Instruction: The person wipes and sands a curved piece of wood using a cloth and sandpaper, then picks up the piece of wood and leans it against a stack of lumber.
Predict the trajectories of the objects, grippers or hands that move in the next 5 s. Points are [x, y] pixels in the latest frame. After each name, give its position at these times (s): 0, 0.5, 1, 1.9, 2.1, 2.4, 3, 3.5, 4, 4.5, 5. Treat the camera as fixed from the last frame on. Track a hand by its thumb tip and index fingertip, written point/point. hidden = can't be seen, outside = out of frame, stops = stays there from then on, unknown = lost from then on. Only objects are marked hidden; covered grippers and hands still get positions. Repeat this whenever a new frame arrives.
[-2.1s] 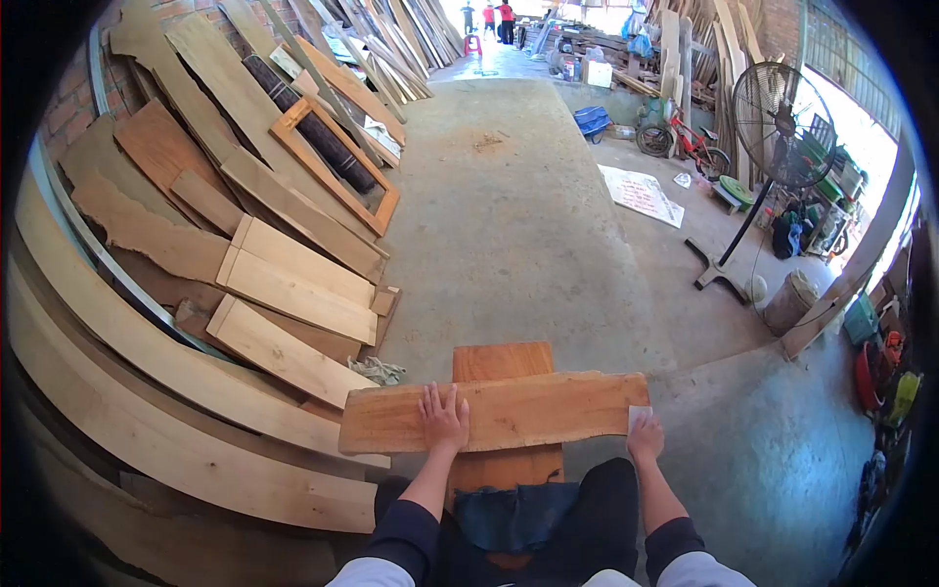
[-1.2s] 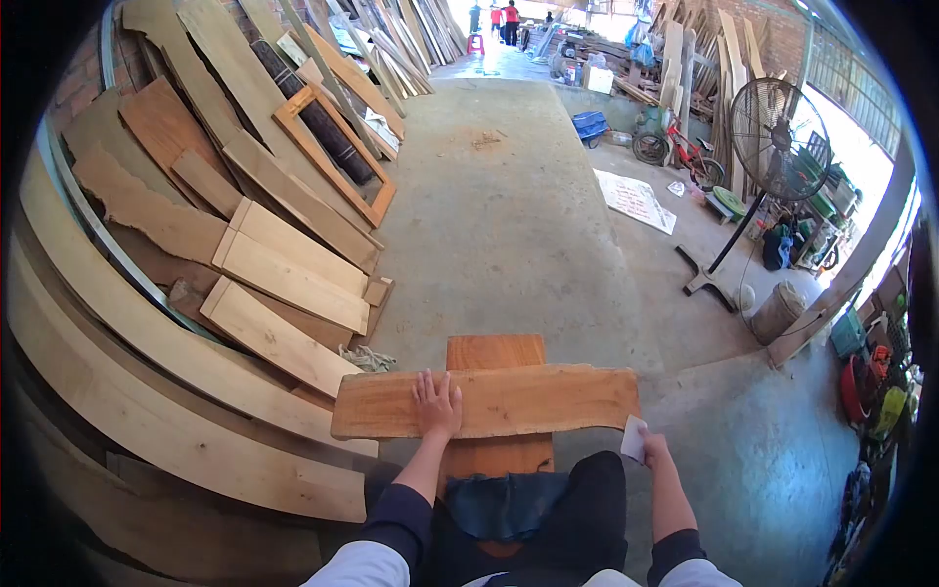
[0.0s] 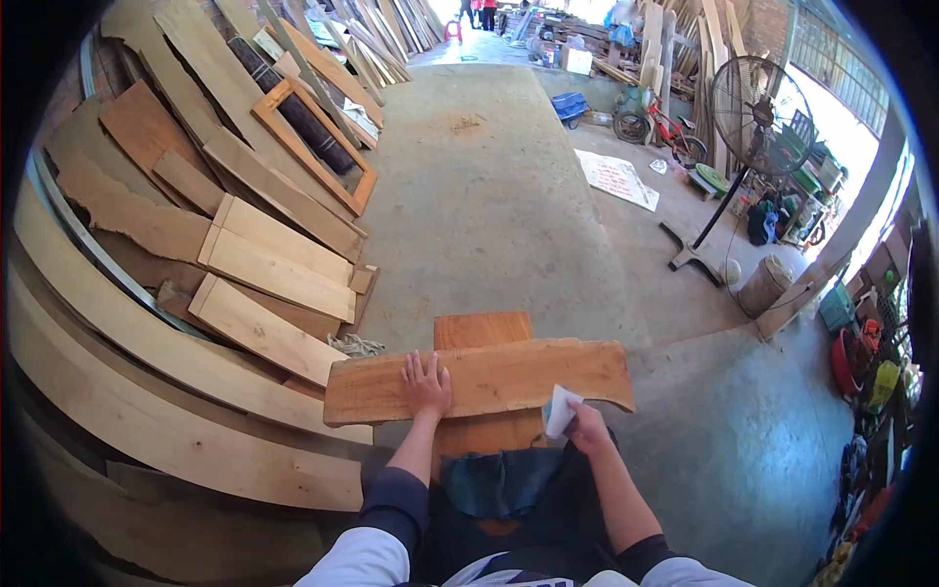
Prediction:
reddish live-edge wooden plank: [478, 380] [478, 380] [478, 380] [481, 379] [488, 379] [490, 412] [496, 402] [484, 376] [480, 368] [485, 390] [481, 383]
blue and white sandpaper sheet: [559, 412] [661, 390] [642, 418] [638, 424] [655, 405] [680, 416] [673, 403] [654, 349] [642, 340] [621, 349] [624, 362]
left hand: [445, 370]/[433, 352] [328, 415]/[322, 408] [302, 414]/[305, 419] [329, 397]/[338, 408] [323, 396]/[328, 412] [317, 429]/[318, 447] [305, 403]/[314, 414] [306, 358]/[306, 371] [332, 315]/[333, 335] [343, 335]/[333, 351] [371, 296]/[348, 263]
right hand: [570, 401]/[563, 400] [680, 370]/[667, 372] [644, 393]/[642, 394] [627, 396]/[623, 403] [644, 374]/[639, 385] [661, 392]/[657, 402] [668, 360]/[662, 361] [646, 313]/[651, 319] [624, 302]/[628, 309] [608, 331]/[611, 334] [622, 326]/[625, 337]

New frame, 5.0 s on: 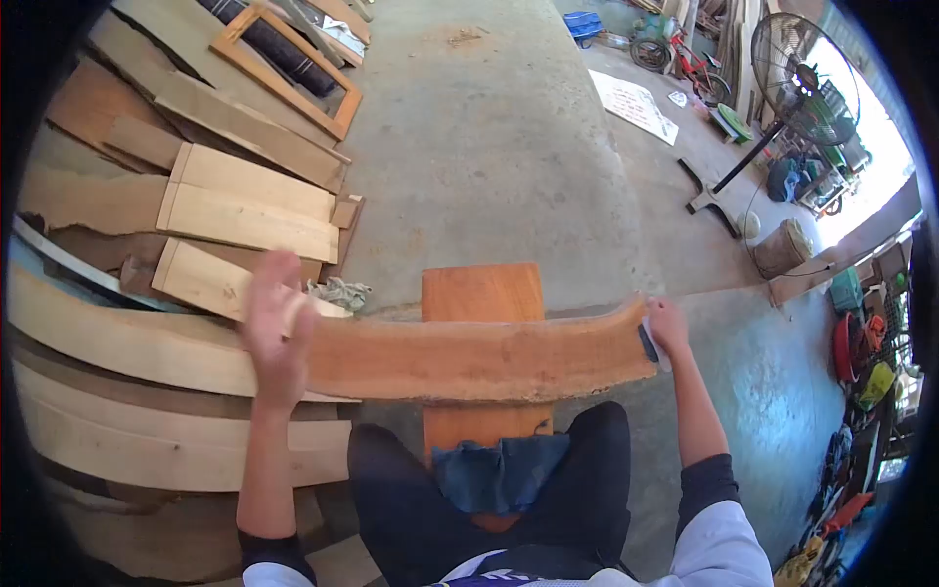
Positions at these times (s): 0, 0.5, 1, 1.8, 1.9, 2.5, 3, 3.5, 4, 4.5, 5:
blue and white sandpaper sheet: [648, 340] [680, 408] [691, 422] [599, 370] [583, 361] [567, 378] [562, 380] [525, 354] [521, 345] [573, 346] [530, 385]
left hand: [310, 305]/[276, 250] [148, 413]/[98, 322] [195, 387]/[149, 305] [221, 319]/[195, 254] [188, 335]/[166, 272] [100, 365]/[93, 323] [110, 433]/[94, 335] [474, 345]/[455, 314] stops
right hand: [652, 298]/[652, 309] [690, 368]/[679, 373] [702, 385]/[691, 394] [544, 346]/[549, 340] [535, 356]/[541, 350] [539, 390]/[538, 368] [531, 380]/[540, 355] [490, 356]/[506, 325] [498, 359]/[504, 326] [563, 355]/[578, 321] [518, 401]/[523, 369]

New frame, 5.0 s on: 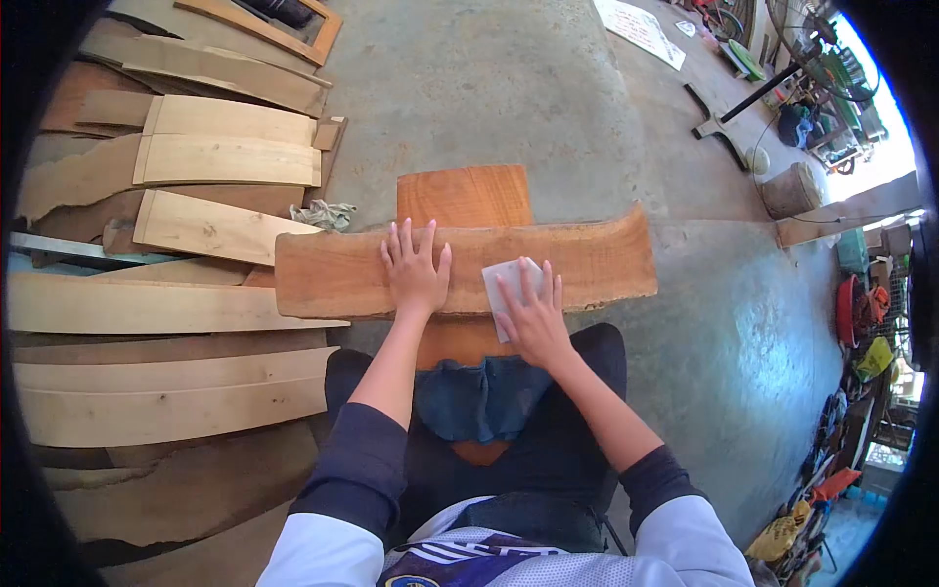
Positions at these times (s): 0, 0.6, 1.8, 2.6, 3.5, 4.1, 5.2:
blue and white sandpaper sheet: [514, 296] [496, 316] [576, 275] [615, 257] [630, 240] [631, 229] [590, 249]
right hand: [501, 314]/[505, 277] [512, 306]/[510, 275] [598, 287]/[616, 309] [584, 248]/[606, 225] [608, 233]/[632, 211] [612, 225]/[630, 201] [570, 248]/[573, 227]

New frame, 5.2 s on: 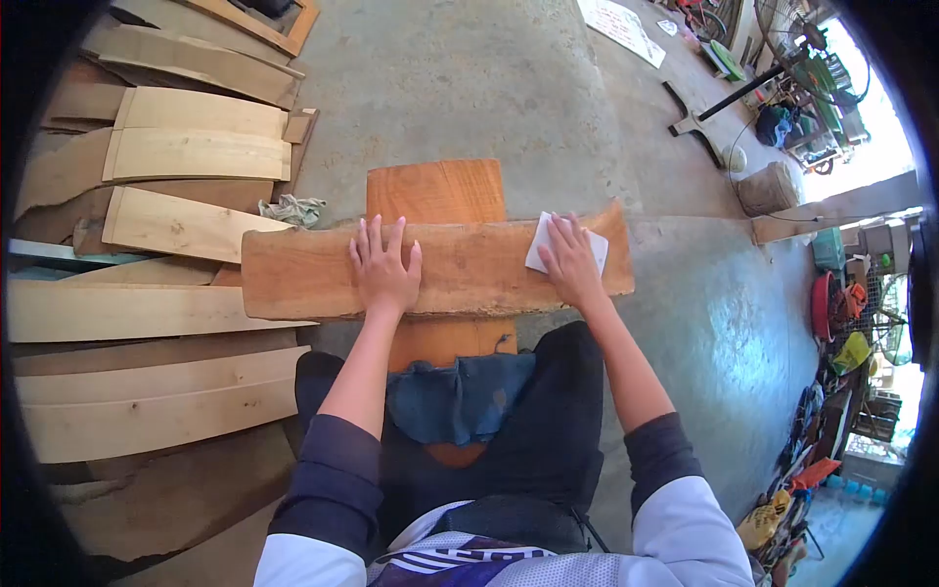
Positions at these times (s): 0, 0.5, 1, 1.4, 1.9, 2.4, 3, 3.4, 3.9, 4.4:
blue and white sandpaper sheet: [566, 247] [576, 258] [601, 248] [609, 241] [616, 235] [614, 233] [615, 231] [618, 230] [594, 227] [605, 213]
right hand: [546, 246]/[550, 223] [547, 271]/[565, 233] [593, 265]/[594, 239] [609, 232]/[636, 203] [580, 247]/[589, 217] [599, 253]/[598, 213] [597, 248]/[599, 218] [600, 237]/[602, 213] [580, 231]/[571, 216] [601, 225]/[591, 216]

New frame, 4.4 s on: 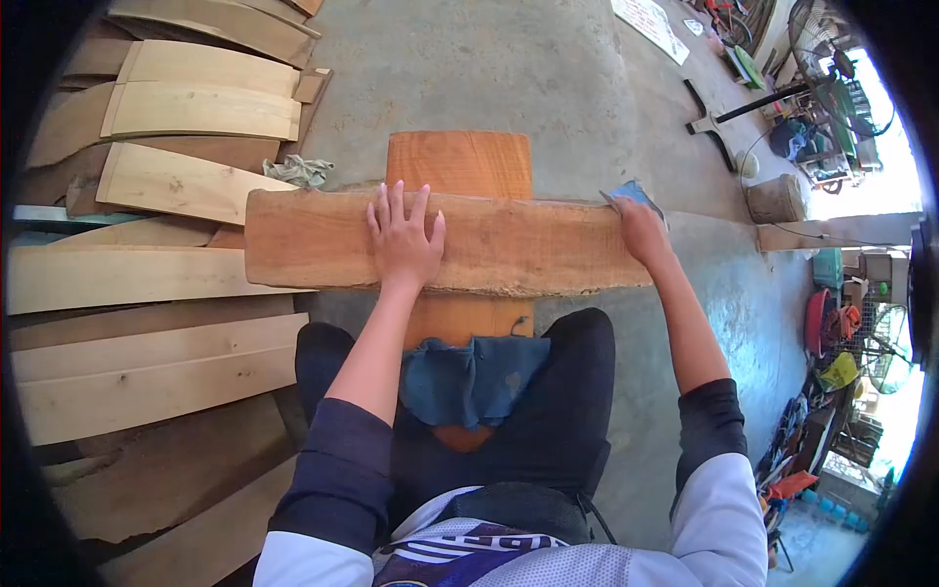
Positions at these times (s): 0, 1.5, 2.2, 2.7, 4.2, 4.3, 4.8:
blue and white sandpaper sheet: [634, 204] [631, 203] [642, 195] [634, 200] [565, 204] [563, 201] [492, 198]
right hand: [629, 215]/[619, 204] [624, 217]/[619, 213] [634, 207]/[629, 200] [624, 218]/[621, 204] [554, 225]/[552, 212] [557, 226]/[553, 210] [487, 232]/[481, 217]

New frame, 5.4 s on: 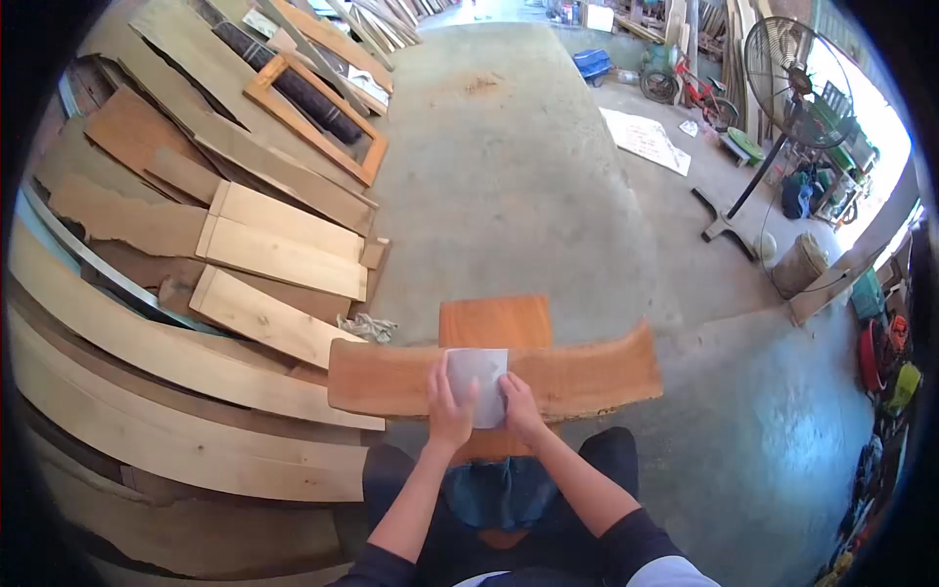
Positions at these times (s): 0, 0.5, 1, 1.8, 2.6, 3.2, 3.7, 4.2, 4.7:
blue and white sandpaper sheet: [477, 386] [465, 387] [460, 381] [375, 378] [360, 381] [360, 372] [393, 383] [441, 378] [484, 385]
left hand: [472, 380]/[439, 356] [454, 388]/[436, 372] [479, 387]/[470, 361] [395, 378]/[379, 350] [379, 374]/[361, 350] [379, 369]/[364, 346] [412, 384]/[400, 356] [468, 381]/[452, 352] [501, 392]/[494, 361]
right hand: [502, 373]/[491, 375] [484, 387]/[493, 374] [496, 391]/[497, 363] [520, 374]/[525, 349] stops

